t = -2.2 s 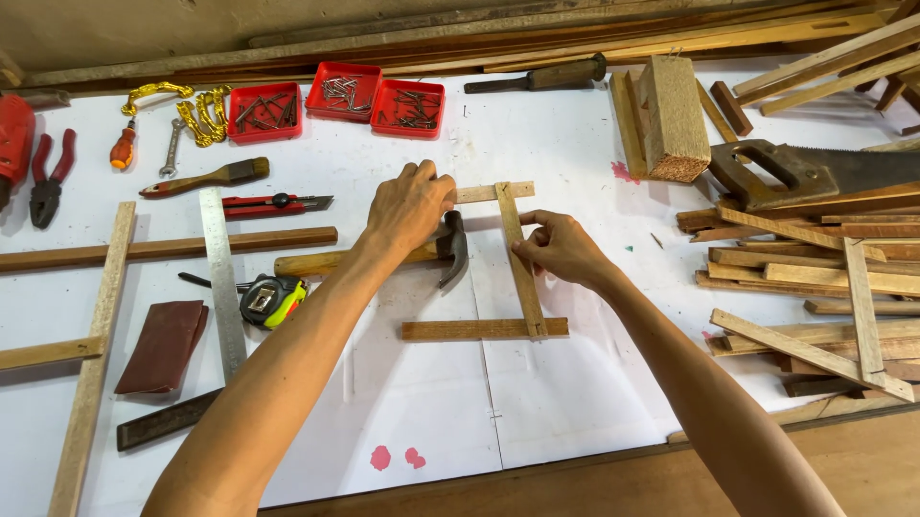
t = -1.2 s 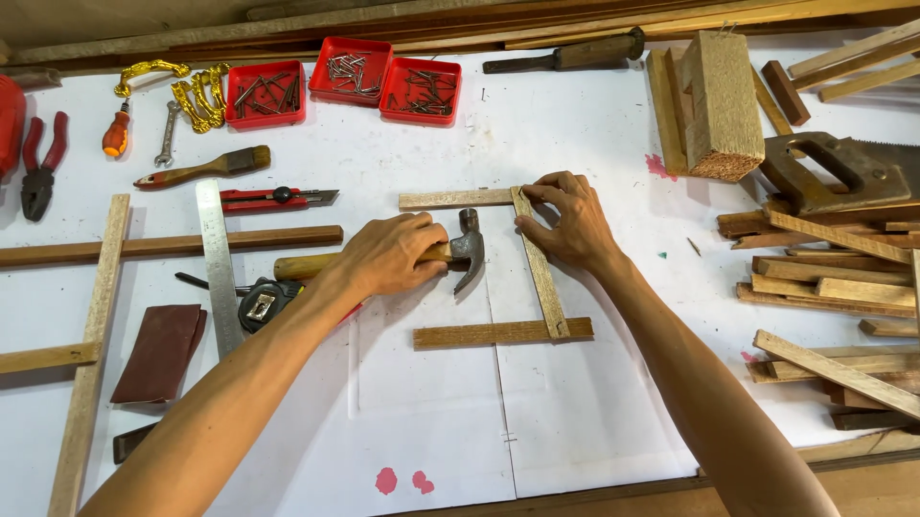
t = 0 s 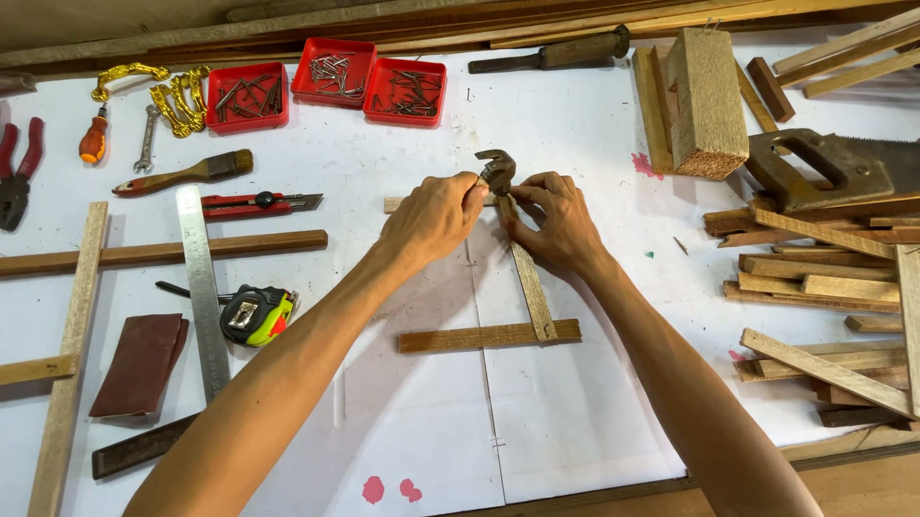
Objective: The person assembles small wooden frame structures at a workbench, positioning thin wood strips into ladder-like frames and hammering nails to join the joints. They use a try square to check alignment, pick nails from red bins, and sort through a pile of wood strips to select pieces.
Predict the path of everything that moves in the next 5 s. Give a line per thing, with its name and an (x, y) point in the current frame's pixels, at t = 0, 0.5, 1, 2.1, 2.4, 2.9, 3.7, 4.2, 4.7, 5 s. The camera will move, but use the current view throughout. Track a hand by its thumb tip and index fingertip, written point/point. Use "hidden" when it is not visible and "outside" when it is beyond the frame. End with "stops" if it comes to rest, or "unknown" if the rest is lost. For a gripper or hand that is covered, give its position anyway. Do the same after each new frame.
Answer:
claw hammer with wooden handle: (438, 215) (412, 232) (411, 271) (411, 271) (411, 271) (411, 271) (414, 271) (277, 291) (197, 324) (205, 319)
left hand: (483, 191)/(474, 210) (467, 231)/(457, 231) (448, 215)/(442, 187) (452, 201)/(445, 195) (451, 201)/(445, 195) (453, 201)/(446, 199) (460, 287)/(441, 271) (322, 284)/(293, 278) (197, 302)/(173, 304) (206, 302)/(176, 295)
right hand: (508, 222)/(514, 192) (513, 220)/(515, 192) (525, 210)/(522, 182) (515, 187)/(517, 173) (509, 189)/(511, 174) (518, 189)/(515, 176) (509, 247)/(508, 230) (330, 272)/(310, 239) (215, 303)/(184, 275) (223, 312)/(204, 278)

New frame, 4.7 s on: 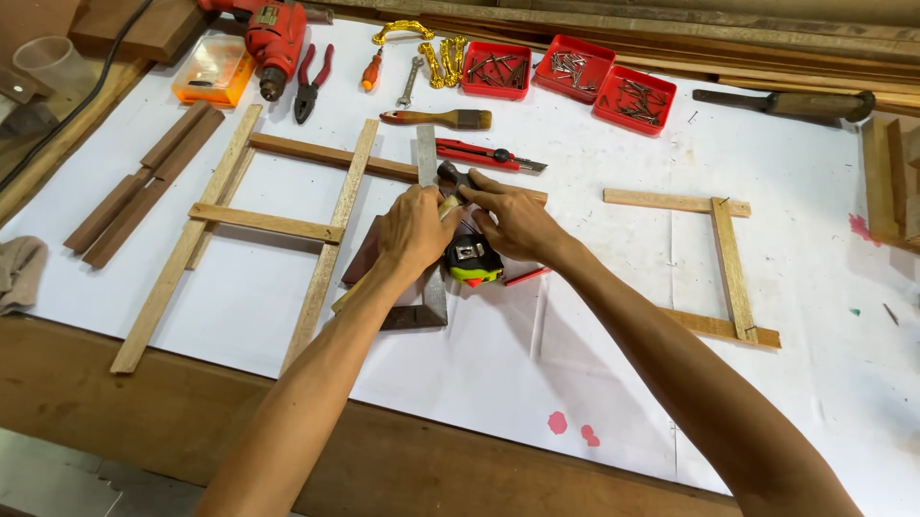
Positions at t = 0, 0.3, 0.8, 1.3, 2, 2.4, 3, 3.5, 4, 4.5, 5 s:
small H-shaped wooden frame with a dark leg: (732, 267) (732, 267) (732, 267) (771, 262) (722, 237) (710, 236) (719, 191) (728, 174) (722, 176) (718, 170) (724, 158)
left hand: (462, 212)/(438, 208) (468, 214)/(445, 202) (630, 256)/(626, 229) (716, 246)/(717, 222) (663, 218)/(650, 193) (651, 212)/(641, 196) (649, 164)/(646, 170) (639, 159)/(647, 146) (631, 155)/(643, 147) (643, 156)/(639, 146) (650, 135)/(648, 128)
right hand: (477, 217)/(460, 187) (485, 225)/(477, 194) (670, 259)/(676, 219) (765, 283)/(790, 267) (762, 248)/(778, 239) (741, 281)/(779, 275) (777, 230)/(839, 180) (821, 196)/(829, 175) (824, 206)/(815, 183) (820, 199)/(814, 175) (824, 186)/(814, 166)

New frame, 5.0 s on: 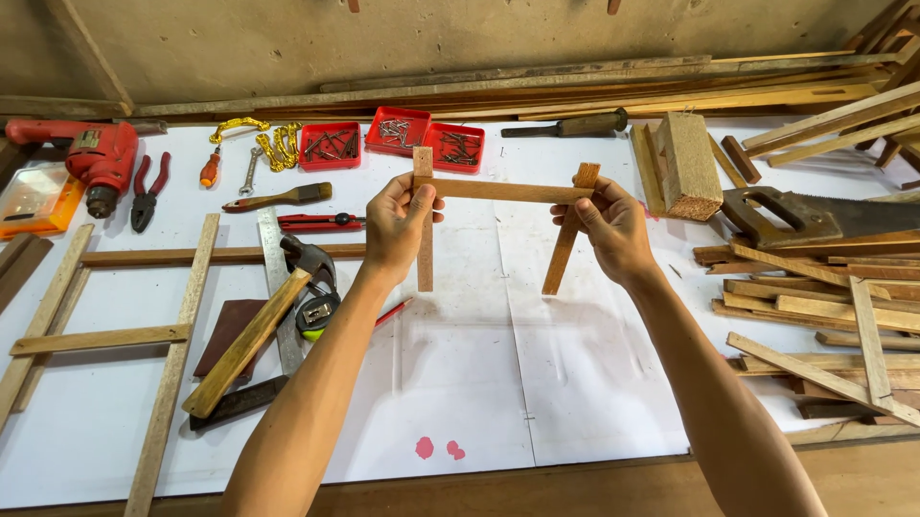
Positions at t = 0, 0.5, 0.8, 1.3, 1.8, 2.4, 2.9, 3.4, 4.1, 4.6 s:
small H-shaped wooden frame with a dark leg: (506, 191) (495, 240) (490, 246) (498, 244) (504, 245) (526, 248) stops
small H-shaped wooden frame with pale crossbar: (870, 340) (870, 340) (870, 340) (870, 340) (870, 340) (870, 340) (870, 340) (871, 315) (892, 297) (655, 241)
left hand: (431, 187)/(436, 180) (442, 231)/(430, 239) (442, 248)/(424, 234) (452, 254)/(436, 240) (459, 258)/(450, 236) (576, 300)/(579, 274) (794, 328)/(795, 306) (866, 320)/(876, 302) (903, 281)/outside (649, 247)/(656, 236)
right hand: (579, 197)/(573, 182) (551, 232)/(555, 230) (559, 251)/(556, 234) (550, 255)/(555, 240) (558, 257)/(557, 236) (701, 318)/(716, 275) outside (913, 345)/outside outside (719, 275)/(721, 247)

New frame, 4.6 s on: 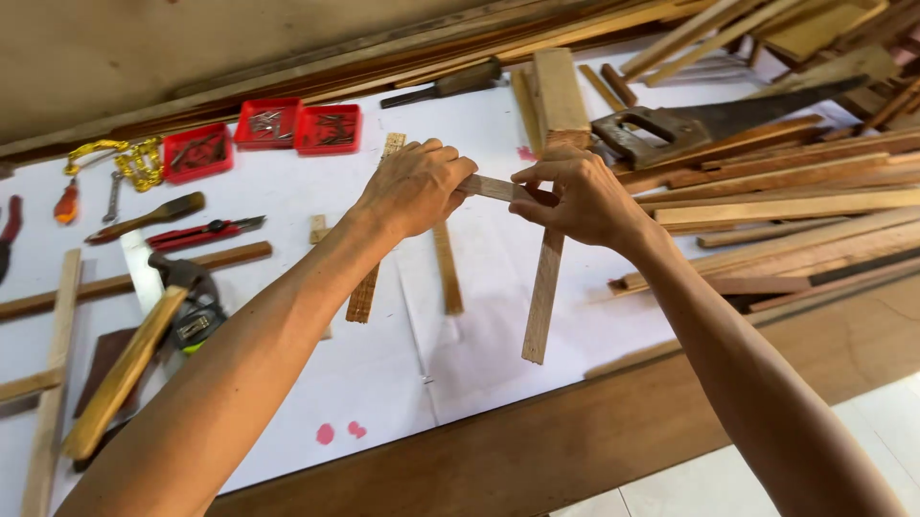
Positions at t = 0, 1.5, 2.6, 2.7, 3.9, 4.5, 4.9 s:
small H-shaped wooden frame with pale crossbar: (489, 187) (370, 226) (392, 188) (393, 188) (385, 198) (390, 182) (325, 161)
left hand: (460, 194)/(464, 182) (345, 239)/(346, 225) (379, 203)/(378, 186) (381, 202)/(380, 185) (347, 245)/(316, 224) (345, 241)/(322, 231) (277, 216)/(249, 202)
right hand: (517, 207)/(515, 179) (423, 241)/(445, 218) (440, 201)/(454, 181) (437, 203)/(451, 182) (435, 224)/(454, 192) (450, 202)/(464, 174) (401, 190)/(419, 149)

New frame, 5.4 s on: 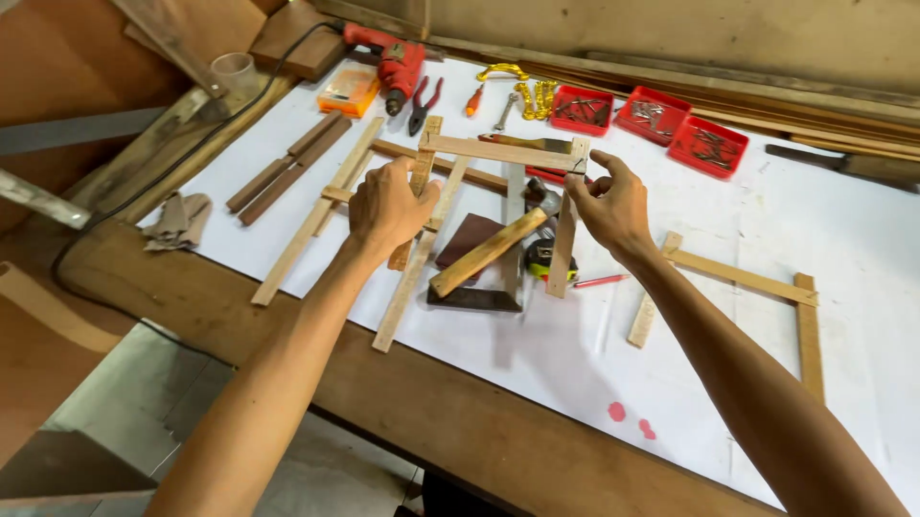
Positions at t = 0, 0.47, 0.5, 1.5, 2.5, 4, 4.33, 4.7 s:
small H-shaped wooden frame with a dark leg: (740, 279) (740, 279) (740, 279) (740, 279) (740, 279) (736, 287) (820, 248) (823, 218)
small H-shaped wooden frame with pale crossbar: (505, 152) (402, 157) (402, 157) (391, 168) stops
left hand: (438, 184)/(413, 167) (340, 176)/(319, 158) (340, 175)/(320, 156) (336, 179)/(328, 166) (451, 204)/(448, 185) (698, 273)/(686, 269) (771, 233)/(764, 212) (772, 208)/(765, 181)
right hand: (569, 180)/(595, 154) (445, 191)/(473, 153) (443, 191)/(471, 154) (419, 190)/(442, 161) (542, 227)/(544, 196) (809, 316)/(830, 292) (915, 293)/outside outside

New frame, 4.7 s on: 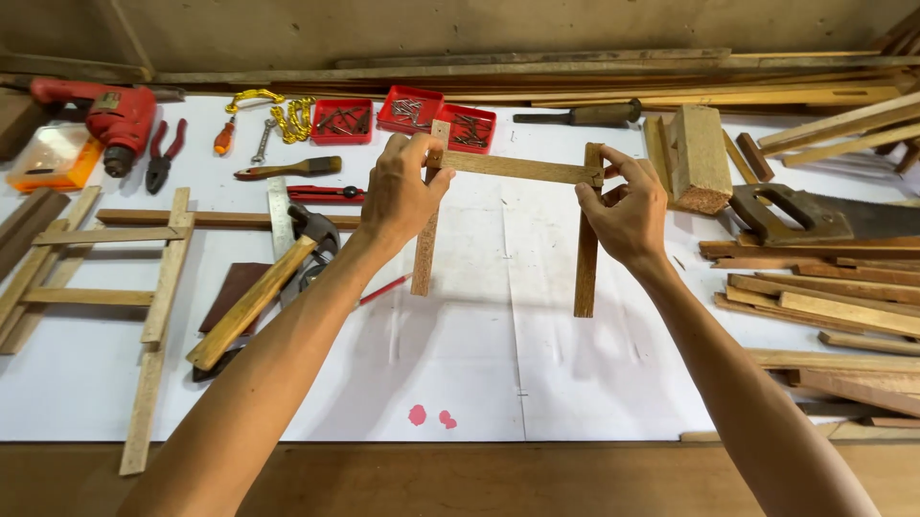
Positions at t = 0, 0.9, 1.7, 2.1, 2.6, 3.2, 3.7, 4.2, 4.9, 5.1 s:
small H-shaped wooden frame with a dark leg: (515, 168) (177, 198) (87, 228) (108, 245) (117, 243) (130, 235) stops
left hand: (452, 172)/(437, 150) (32, 250)/outside outside outside (2, 257)/outside (32, 238)/(22, 230) (42, 247)/(19, 235) outside outside outside
right hand: (582, 187)/(600, 148) (223, 200)/(226, 176) (122, 225)/(136, 211) (126, 239)/(146, 225) (133, 243)/(156, 229) (156, 238)/(180, 228) (152, 240)/(179, 229) (66, 270)/(43, 238) outside outside

